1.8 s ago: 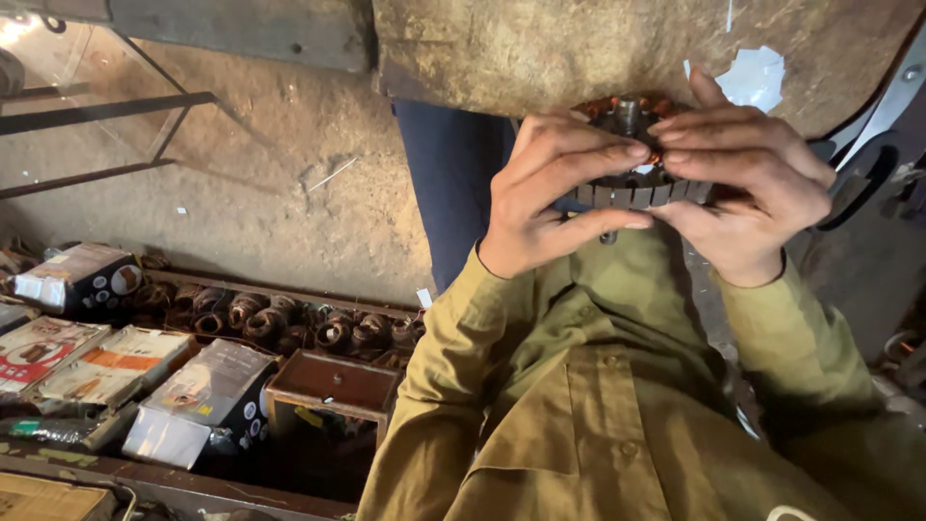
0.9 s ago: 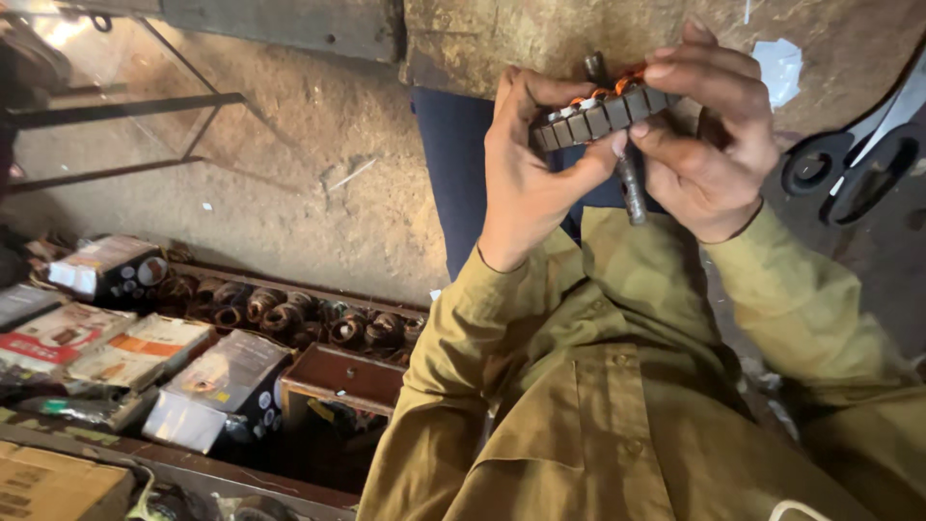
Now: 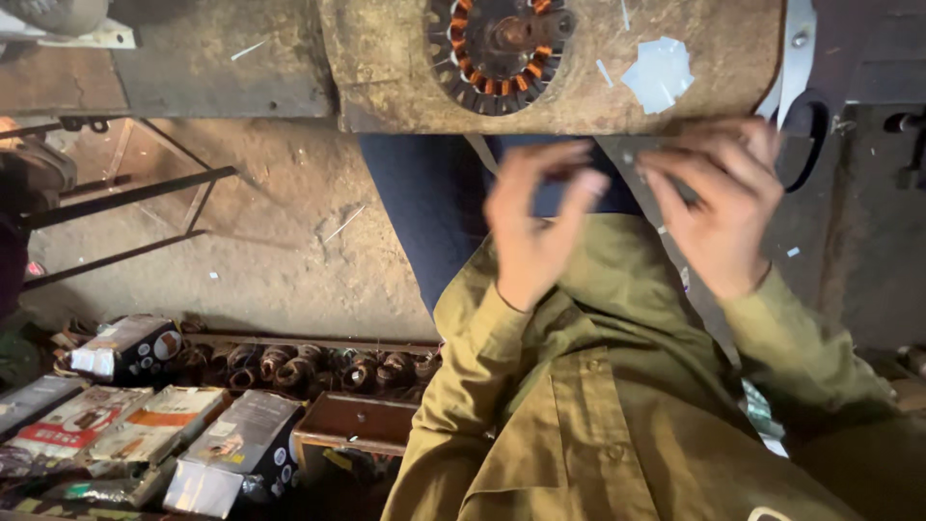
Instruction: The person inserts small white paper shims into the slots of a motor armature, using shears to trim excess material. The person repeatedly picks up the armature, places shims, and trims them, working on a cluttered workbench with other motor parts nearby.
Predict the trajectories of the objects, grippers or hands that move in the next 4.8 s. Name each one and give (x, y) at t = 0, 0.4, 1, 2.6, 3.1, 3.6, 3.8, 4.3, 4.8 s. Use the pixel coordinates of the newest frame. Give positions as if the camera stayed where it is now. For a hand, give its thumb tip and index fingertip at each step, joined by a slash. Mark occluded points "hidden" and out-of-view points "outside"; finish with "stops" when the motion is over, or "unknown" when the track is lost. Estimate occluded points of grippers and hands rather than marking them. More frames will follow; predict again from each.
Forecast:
motor armature with copper coils and shaft: (501, 41) (501, 41) (501, 41) (501, 41) (501, 41) (501, 41) (501, 41) (485, 24) (526, 90)
large black-handled shears: (799, 55) (799, 55) (643, 230) hidden hidden hidden hidden (720, 28) (720, 28)
small white paper shim: hidden (594, 165) (610, 165) hidden hidden hidden hidden (651, 89) (539, 116)
left hand: (595, 183)/(575, 154) (599, 175)/(601, 170) (604, 179)/(608, 171) (549, 170)/(550, 153) (561, 191)/(562, 177) (555, 183)/(552, 169) (569, 187)/(559, 181) (460, 12)/outside (523, 123)/(502, 73)
right hand: (637, 168)/(649, 154) (736, 180)/(771, 165) (636, 307)/(639, 252) unknown

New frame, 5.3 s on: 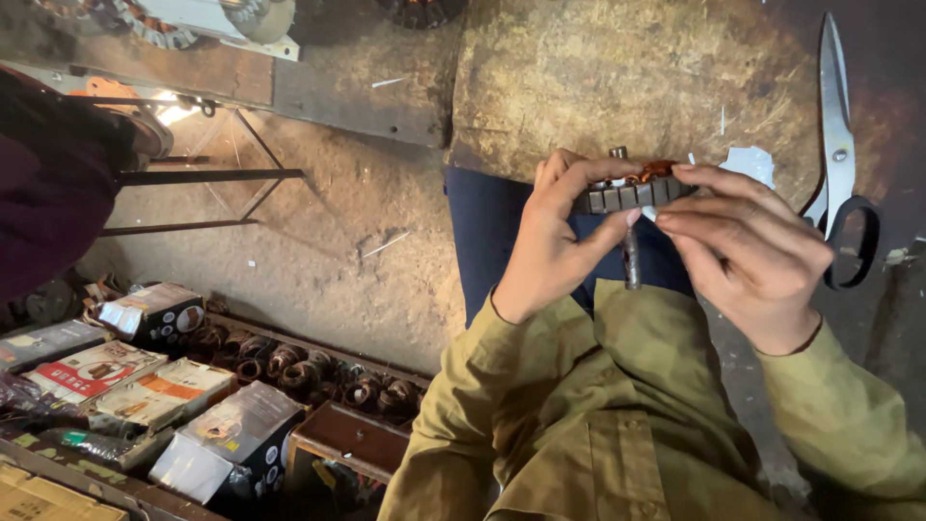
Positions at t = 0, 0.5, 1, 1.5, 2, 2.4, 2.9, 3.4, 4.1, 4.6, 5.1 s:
motor armature with copper coils and shaft: (631, 191) (642, 183) (642, 182) (647, 177) (626, 219) (622, 219) (590, 191) (577, 180) (578, 137) stops
small white paper shim: (650, 213) (661, 201) (658, 196) hidden hidden hidden hidden hidden hidden hidden hidden
small white paper shim: hidden hidden hidden hidden hidden hidden hidden hidden (743, 225) (684, 278) (678, 280)
left hand: (633, 216)/(631, 168) (645, 210)/(637, 158) (647, 211)/(639, 160) (645, 204)/(639, 153) (642, 274)/(632, 212) (639, 261)/(620, 202) (586, 215)/(572, 180) (588, 198)/(562, 168) (579, 203)/(542, 180) (673, 281)/(673, 269) (667, 297)/(660, 276)
right hand: (668, 218)/(666, 212) (676, 205)/(683, 200) (665, 204)/(667, 199) (670, 193)/(700, 176) (645, 250)/(688, 220) (636, 239)/(678, 204) (629, 200)/(632, 203) (602, 189)/(600, 185) (739, 246)/(751, 235) (691, 284)/(695, 269) (682, 277)/(686, 273)

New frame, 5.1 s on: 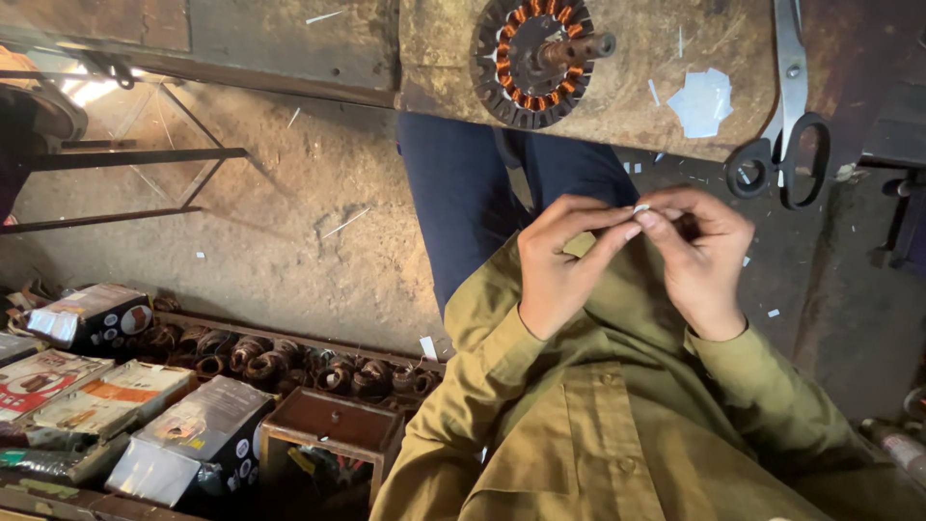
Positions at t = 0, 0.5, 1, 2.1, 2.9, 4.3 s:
motor armature with copper coils and shaft: (534, 56) (534, 56) (566, 74) (563, 110) (572, 107) (571, 128)
small white paper shim: (641, 210) (645, 202) (643, 87) (584, 127) (593, 120) (585, 148)
left hand: (631, 226)/(624, 205) (634, 212)/(613, 187) (556, 103)/(540, 52) (568, 141)/(552, 99) (582, 140)/(562, 92) (574, 158)/(558, 99)
right hand: (644, 209)/(648, 205) (653, 202)/(655, 188) (648, 84)/(668, 72) (603, 133)/(599, 128) (599, 124)/(636, 97) (586, 154)/(605, 112)

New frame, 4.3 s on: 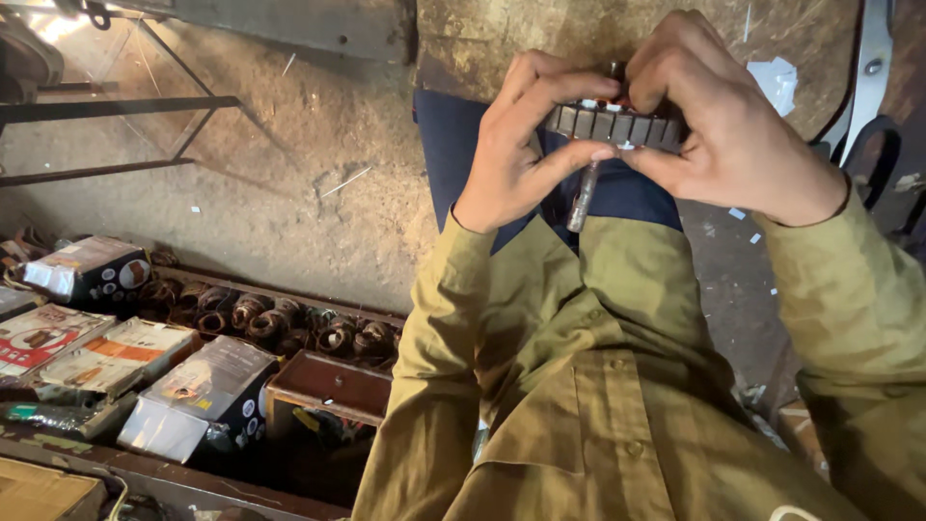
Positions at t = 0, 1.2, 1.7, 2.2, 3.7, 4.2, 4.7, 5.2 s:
motor armature with copper coils and shaft: (613, 126) (666, 85) (661, 68) (663, 84) (626, 34) outside (643, 7) outside
left hand: (614, 159)/(603, 92) (655, 136)/(643, 63) (644, 108)/(631, 49) (647, 117)/(633, 67) (594, 37)/(580, 21) (594, 5)/outside (534, 17)/(517, 7) (563, 28)/(546, 16)
right hand: (624, 150)/(653, 109) (686, 133)/(722, 122) (667, 95)/(760, 71) (670, 107)/(776, 83) (644, 49)/(655, 4) (649, 15)/outside outside outside

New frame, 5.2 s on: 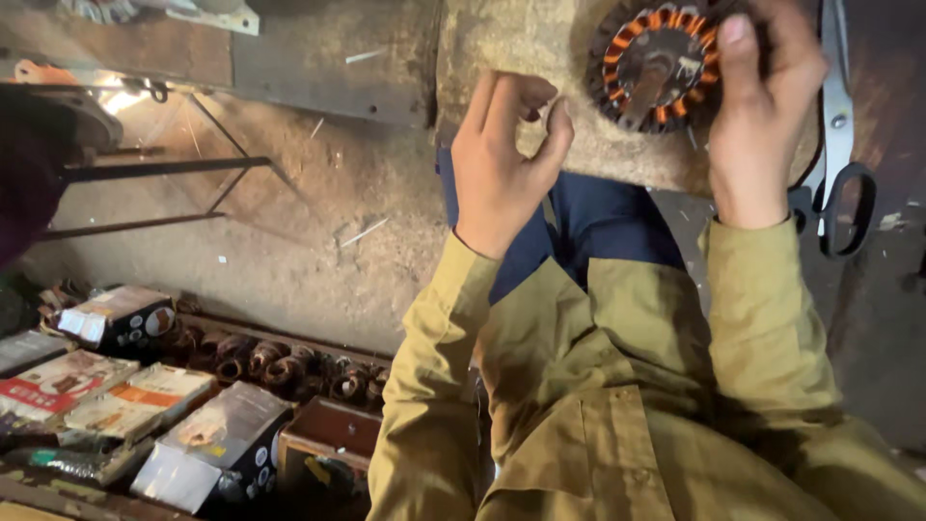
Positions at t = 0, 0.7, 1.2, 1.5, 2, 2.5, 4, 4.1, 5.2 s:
motor armature with copper coils and shaft: (657, 67) (640, 71) (615, 64) (600, 58) (583, 51) (628, 52) (621, 62) (612, 79) (589, 94)
small white paper shim: hidden hidden hidden hidden hidden hidden (538, 75) (556, 116) (638, 27)
left hand: (563, 98)/(547, 89) (600, 77)/(601, 57) (596, 72)/(585, 50) (578, 63)/(566, 46) (557, 48)/(545, 29) (547, 67)/(540, 42) (519, 93)/(509, 86) (536, 116)/(527, 107) (579, 93)/(557, 53)
right hand: (734, 21)/(724, 5) (657, 59)/(667, 40) (631, 52)/(635, 27) (614, 55)/(623, 25) (597, 43)/(608, 7) (668, 20)/outside (646, 45)/(652, 16) (632, 92)/(643, 43) (648, 39)/(659, 27)

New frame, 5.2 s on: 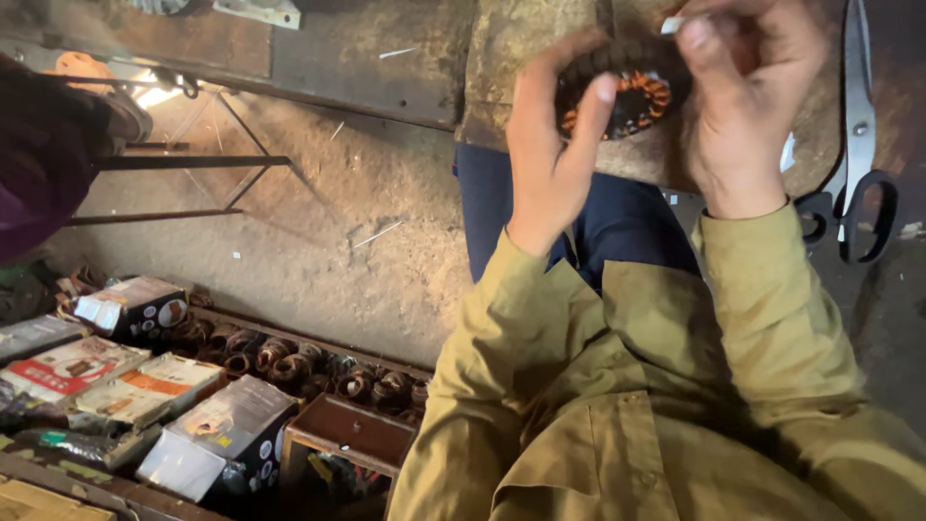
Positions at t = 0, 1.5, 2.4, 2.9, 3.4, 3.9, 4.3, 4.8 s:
motor armature with copper coils and shaft: (619, 90) (616, 142) (632, 134) (636, 130) (638, 131) (644, 128) (629, 139) (613, 159)
small white paper shim: (671, 25) (651, 170) (647, 152) (654, 145) (657, 142) hidden hidden hidden
left hand: (609, 88)/(589, 49) (614, 169)/(604, 131) (635, 163)/(616, 124) (642, 158)/(620, 120) (646, 157)/(623, 120) (648, 152)/(629, 115) (642, 180)/(615, 117) (633, 207)/(604, 141)
right hand: (681, 35)/(692, 25) (655, 177)/(667, 175) (654, 160)/(657, 156) (656, 158)/(663, 151) (664, 142)/(669, 146) (684, 149)/(679, 139) (643, 152)/(690, 110) (626, 175)/(668, 134)

